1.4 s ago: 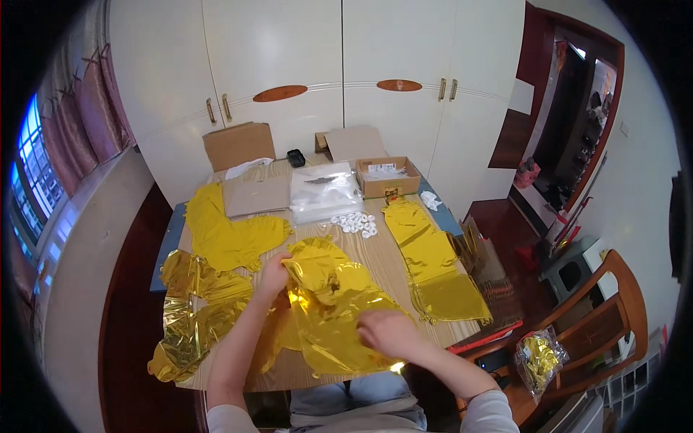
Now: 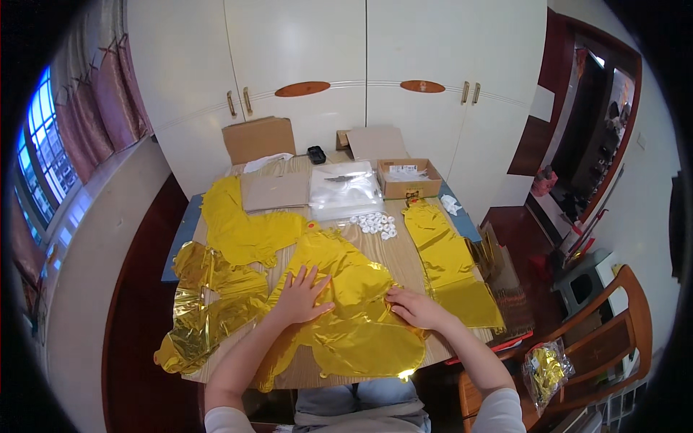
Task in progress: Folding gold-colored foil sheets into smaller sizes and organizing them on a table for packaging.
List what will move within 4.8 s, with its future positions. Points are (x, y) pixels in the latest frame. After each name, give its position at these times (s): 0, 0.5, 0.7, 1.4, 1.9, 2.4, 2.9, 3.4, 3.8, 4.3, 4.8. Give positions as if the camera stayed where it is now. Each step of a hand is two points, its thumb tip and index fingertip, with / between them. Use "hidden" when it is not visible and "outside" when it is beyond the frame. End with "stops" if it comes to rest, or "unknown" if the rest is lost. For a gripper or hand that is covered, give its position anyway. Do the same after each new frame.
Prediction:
gold foil balloon sheet, long: (352, 309) (338, 297) stops
gold foil balloon sheet, L-shaped: (240, 231) (240, 231) (240, 231) (240, 231) (239, 228) (239, 231) (238, 231) (237, 230) (238, 227) (233, 223) (269, 273)
left hand: (331, 305)/(326, 275) (337, 312)/(332, 280) (338, 314)/(331, 281) (244, 257)/(245, 248) (223, 252)/(221, 243) (230, 247)/(226, 242) (224, 246)/(220, 243) (240, 251)/(241, 259) (235, 240)/(239, 253) (213, 234)/(230, 245) (218, 235)/(226, 230)
right hand: (392, 310)/(388, 298) (404, 318)/(404, 308) (406, 320)/(406, 310) (304, 287)/(299, 269) (258, 267)/(257, 258) (252, 266)/(256, 257) (250, 266)/(255, 260) (250, 261)/(255, 258) (252, 249)/(256, 247) (239, 240)/(242, 233) (283, 295)/(252, 284)

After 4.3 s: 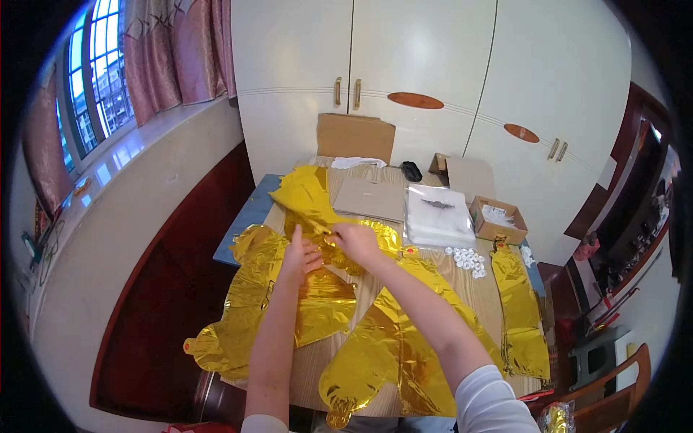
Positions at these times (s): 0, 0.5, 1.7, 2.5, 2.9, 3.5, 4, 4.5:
gold foil balloon sheet, L-shaped: (325, 220) (368, 288) (430, 342) (432, 339) (437, 339) (441, 343) (442, 344) (440, 350)
left hand: (299, 224)/(309, 240) (311, 229)/(315, 225) (394, 298)/(397, 266) (433, 356)/(432, 317) (432, 358)/(434, 318) stops
right hand: (330, 240)/(335, 233) (403, 322)/(376, 304) (467, 340)/(464, 325) (466, 340)/(463, 323) (467, 340)/(464, 323) (468, 363)/(474, 357) (473, 361)/(479, 353) (454, 424)/(457, 406)

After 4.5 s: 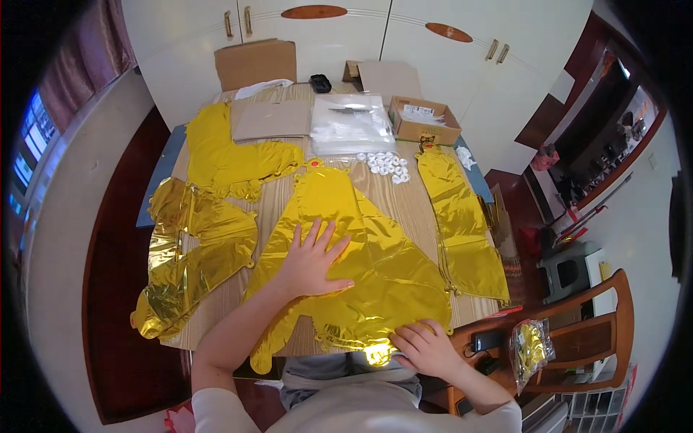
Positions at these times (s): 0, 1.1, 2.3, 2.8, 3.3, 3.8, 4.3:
left hand: (351, 284)/(347, 237) (349, 285)/(343, 236) (351, 288)/(349, 240) (352, 289)/(350, 240) (351, 289)/(343, 246) (349, 289)/(337, 251) unknown
right hand: (397, 356)/(393, 337) (392, 276)/(391, 258) (386, 226)/(394, 216) (388, 268)/(380, 248) (376, 263)/(363, 242) (368, 261)/(357, 240) (380, 252)/(368, 236)

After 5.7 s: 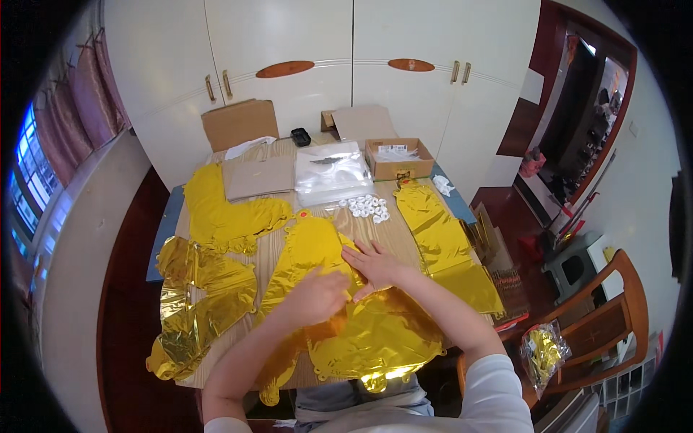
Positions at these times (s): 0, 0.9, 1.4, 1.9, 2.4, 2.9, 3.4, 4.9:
gold foil balloon sheet, L-shaped: (355, 306) (352, 310) (350, 309) (354, 309) (343, 311) (331, 314) stops
left hand: (340, 299)/(343, 284) (350, 300)/(341, 260) stops
right hand: (356, 304)/(344, 252) (354, 305)/(347, 263) (377, 337)/(368, 315) (446, 356)/(442, 357) (393, 368)/(400, 367) (358, 390)/(356, 381) (379, 357)/(376, 333) (369, 367)/(358, 346)

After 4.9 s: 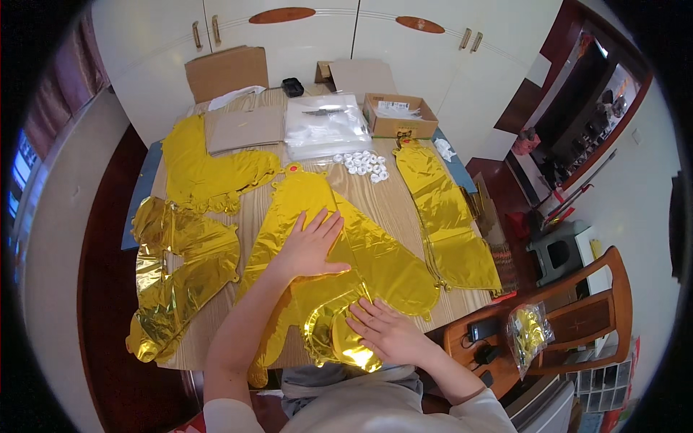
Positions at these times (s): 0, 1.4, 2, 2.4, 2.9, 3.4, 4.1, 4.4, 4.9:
gold foil balloon sheet, L-shaped: (323, 281) (333, 271) (335, 269) (339, 272) (346, 272) (336, 259) stops
left hand: (345, 268)/(338, 218) (350, 317)/(366, 289) (356, 323)/(368, 296) (356, 327)/(367, 294) (354, 340)/(366, 290) (348, 331)/(361, 286) (349, 325)/(361, 284) stops
right hand: (362, 343)/(351, 319) (379, 343)/(370, 322) (384, 352)/(371, 336) (385, 349)/(374, 343) (385, 354)/(376, 337) (378, 306)/(371, 282) (339, 233)/(333, 218) (342, 234)/(340, 215) (411, 276)/(414, 240)

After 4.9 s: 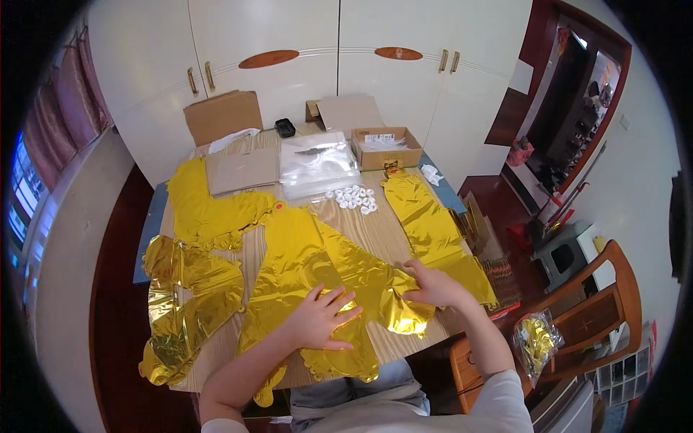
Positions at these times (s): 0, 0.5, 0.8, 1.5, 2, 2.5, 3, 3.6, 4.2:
gold foil balloon sheet, A-shaped: (346, 273) (354, 275) (356, 276) (333, 277) (325, 293) (330, 297) (331, 298) (330, 286) (329, 282)
left hand: (351, 346)/(360, 308) (348, 346)/(355, 307) (345, 347)/(353, 308) (333, 304)/(332, 281) (316, 276)/(309, 247) (314, 277)/(311, 248) (313, 278)/(313, 249) (347, 311)/(353, 291) (345, 299)/(347, 279)
right hand: (405, 298)/(407, 264) (417, 298)/(418, 270) (418, 297)/(419, 271) (352, 331)/(348, 307) (336, 336)/(325, 317) (373, 316)/(351, 307) (373, 319)/(355, 315) stops

